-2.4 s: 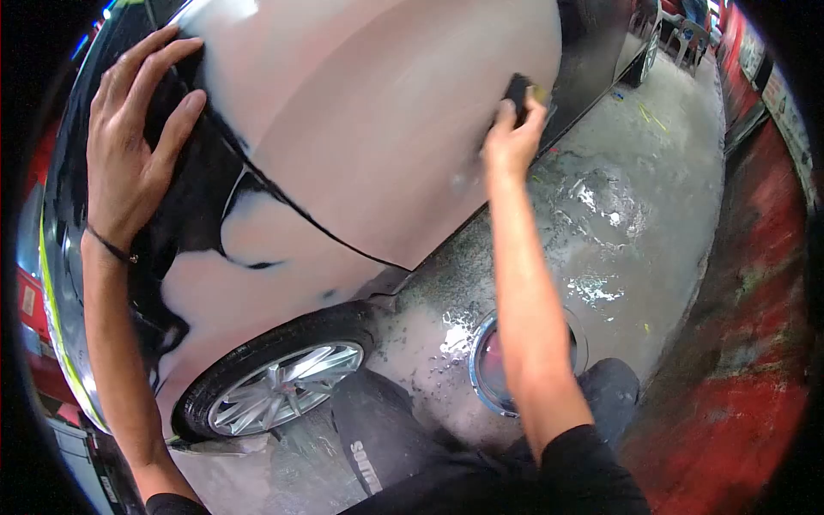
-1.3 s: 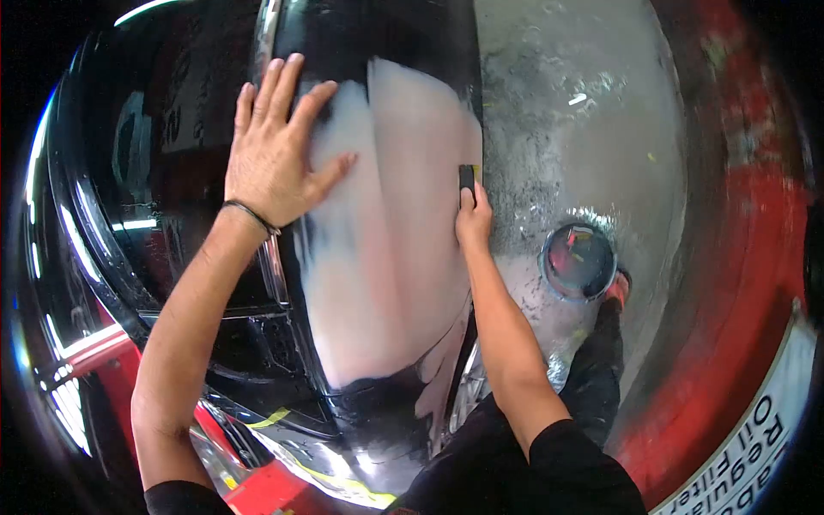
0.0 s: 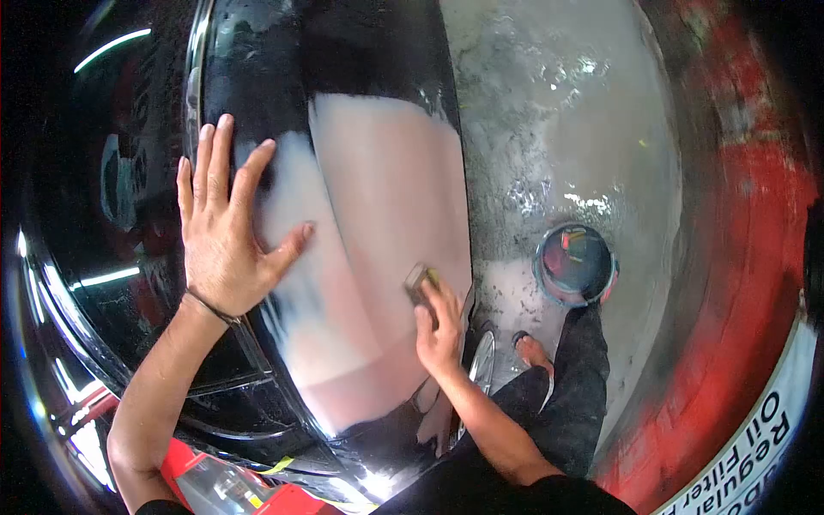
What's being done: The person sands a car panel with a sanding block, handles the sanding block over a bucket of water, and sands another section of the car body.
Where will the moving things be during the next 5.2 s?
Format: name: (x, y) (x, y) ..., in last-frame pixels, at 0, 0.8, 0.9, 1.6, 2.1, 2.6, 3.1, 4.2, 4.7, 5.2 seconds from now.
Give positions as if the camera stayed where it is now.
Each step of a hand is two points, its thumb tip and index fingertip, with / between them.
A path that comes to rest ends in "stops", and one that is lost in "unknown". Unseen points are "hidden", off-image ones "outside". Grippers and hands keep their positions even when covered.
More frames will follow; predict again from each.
sanding block wrapped in sandpaper: (421, 286) (422, 104) (405, 194) (378, 215) (383, 222) (377, 113) (399, 95) (421, 211) (444, 228) (441, 174)
right hand: (421, 306)/(427, 280) (414, 122)/(421, 100) (400, 218)/(405, 186) (375, 240)/(376, 206) (380, 250)/(382, 218) (365, 134)/(374, 102) (388, 111)/(399, 84) (420, 230)/(426, 205) (437, 242)/(445, 223) (436, 186)/(441, 168)

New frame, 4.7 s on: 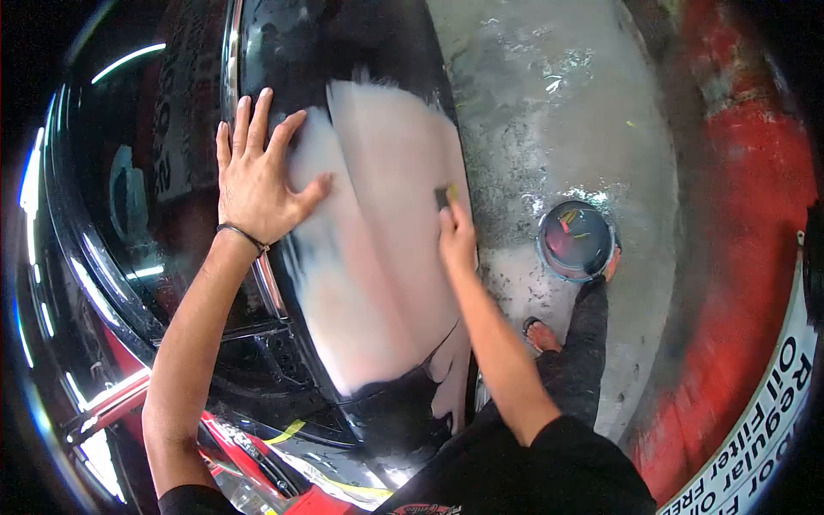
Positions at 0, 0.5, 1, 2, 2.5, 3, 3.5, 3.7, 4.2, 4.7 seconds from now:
sanding block wrapped in sandpaper: (445, 200) (439, 152) (414, 89) (445, 125) (451, 155) (455, 184) (462, 225) (458, 250) (463, 254) (471, 271)
right hand: (441, 212)/(446, 196) (436, 162)/(439, 147) (413, 104)/(416, 84) (442, 129)/(443, 127) (446, 158)/(449, 157) (454, 191)/(456, 187) (460, 234)/(463, 225) (451, 262)/(459, 244) (458, 264)/(467, 250) (467, 275)/(470, 272)

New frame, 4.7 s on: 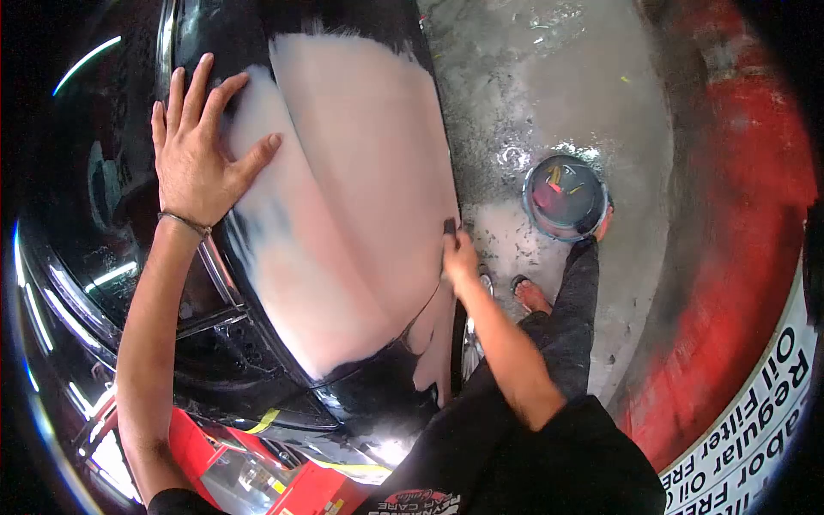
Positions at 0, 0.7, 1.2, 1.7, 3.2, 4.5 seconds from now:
sanding block wrapped in sandpaper: (452, 230) (413, 265) (404, 236) (371, 205) (341, 118) (383, 135)
right hand: (447, 235)/(451, 232) (413, 285)/(417, 255) (405, 255)/(408, 227) (370, 232)/(364, 197) (339, 146)/(340, 110) (378, 156)/(383, 125)

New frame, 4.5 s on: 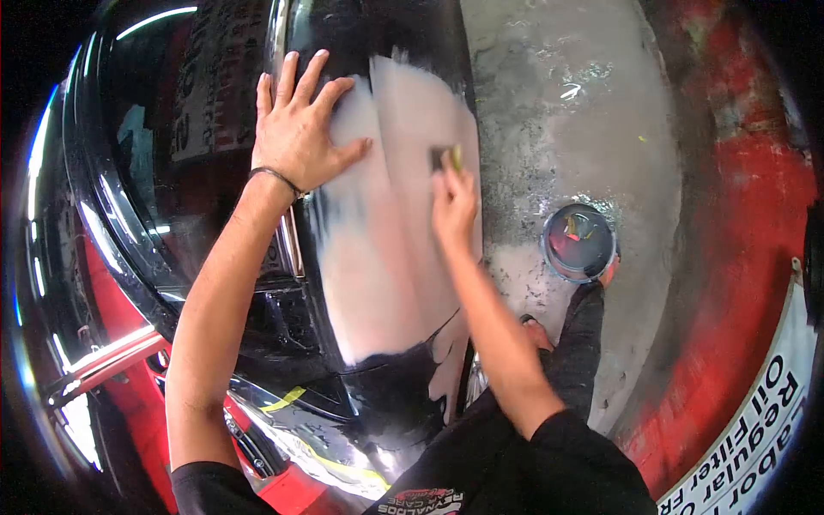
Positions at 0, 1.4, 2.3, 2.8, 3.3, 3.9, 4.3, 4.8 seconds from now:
sanding block wrapped in sandpaper: (444, 161) (412, 56) (412, 52) (459, 90) (468, 110) (469, 152) (473, 178) (473, 202)
right hand: (436, 178)/(445, 153) (415, 77)/(414, 53) (407, 68)/(411, 48) (454, 100)/(458, 90) (463, 119)/(466, 113) (465, 161)/(467, 157) (469, 188)/(471, 179) (468, 208)/(472, 204)

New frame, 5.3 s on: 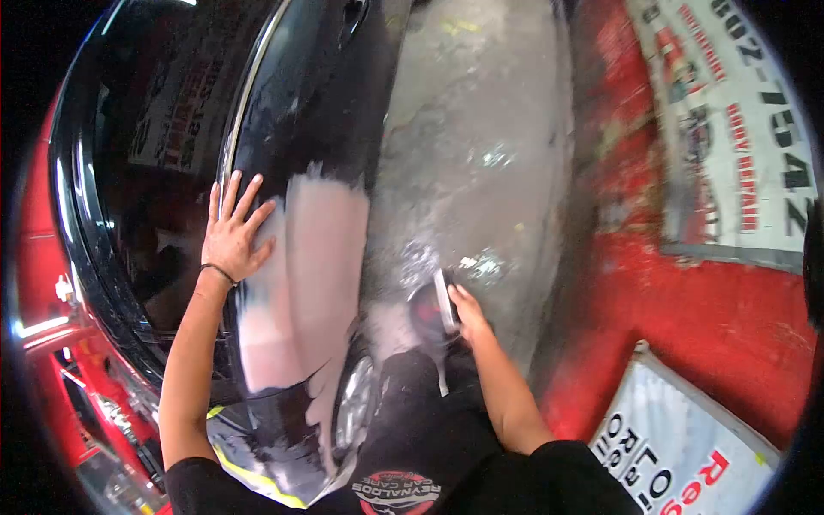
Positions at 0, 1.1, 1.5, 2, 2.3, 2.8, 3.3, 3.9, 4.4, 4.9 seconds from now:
sanding block wrapped in sandpaper: (445, 299) (571, 208) (610, 177) (547, 73) hidden hidden hidden hidden hidden hidden
left hand: (268, 240)/(271, 205) (268, 246)/(269, 199) (370, 239)/(352, 222) (424, 272)/(425, 258) (461, 227)/(465, 214) outside unknown
right hand: (450, 287)/(450, 285) (618, 270)/(620, 265) (606, 180)/(607, 171) (552, 76)/(545, 74) (541, 38)/(538, 40) (587, 87)/(584, 87) (573, 62)/(573, 63) (482, 46)/(489, 44) (401, 60)/(402, 59) (411, 69)/(408, 70)

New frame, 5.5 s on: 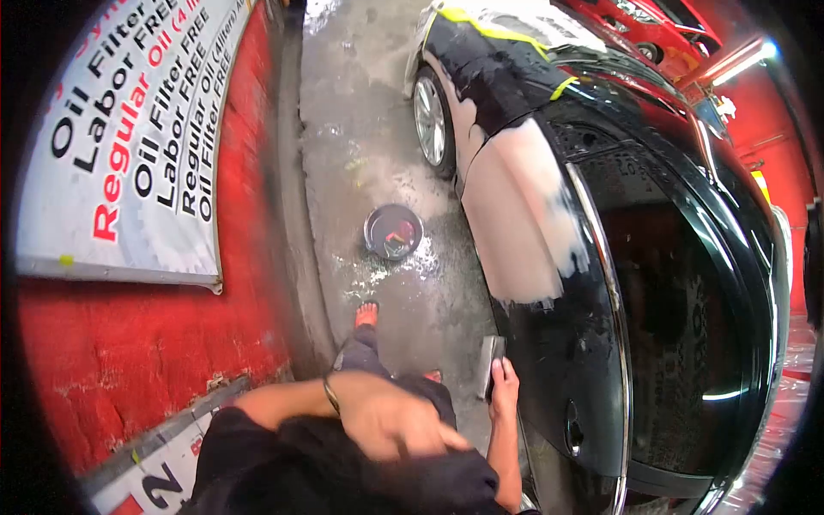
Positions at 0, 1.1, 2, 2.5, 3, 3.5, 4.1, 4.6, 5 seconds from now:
sanding block wrapped in sandpaper: (491, 367) (375, 298) (370, 291) (381, 292) (382, 294) (474, 268) (525, 244) (506, 199) (507, 196)
blue-rimmed water bucket: (393, 233) (393, 233) (407, 275) (415, 298) stops
left hand: (400, 464)/(399, 449) (362, 290)/(374, 285) (360, 281)/(373, 279) (372, 281)/(384, 281) (372, 283)/(381, 285) (471, 269)/(477, 271) (533, 249)/(520, 239) (512, 205)/(501, 199) (511, 199)/(502, 193)
right hand: (494, 364)/(495, 359) (388, 269)/(391, 260) (407, 311)/(405, 300) (414, 330)/(416, 334) (401, 309)/(397, 314) (473, 280)/(474, 282) (557, 237)/(553, 216) stops

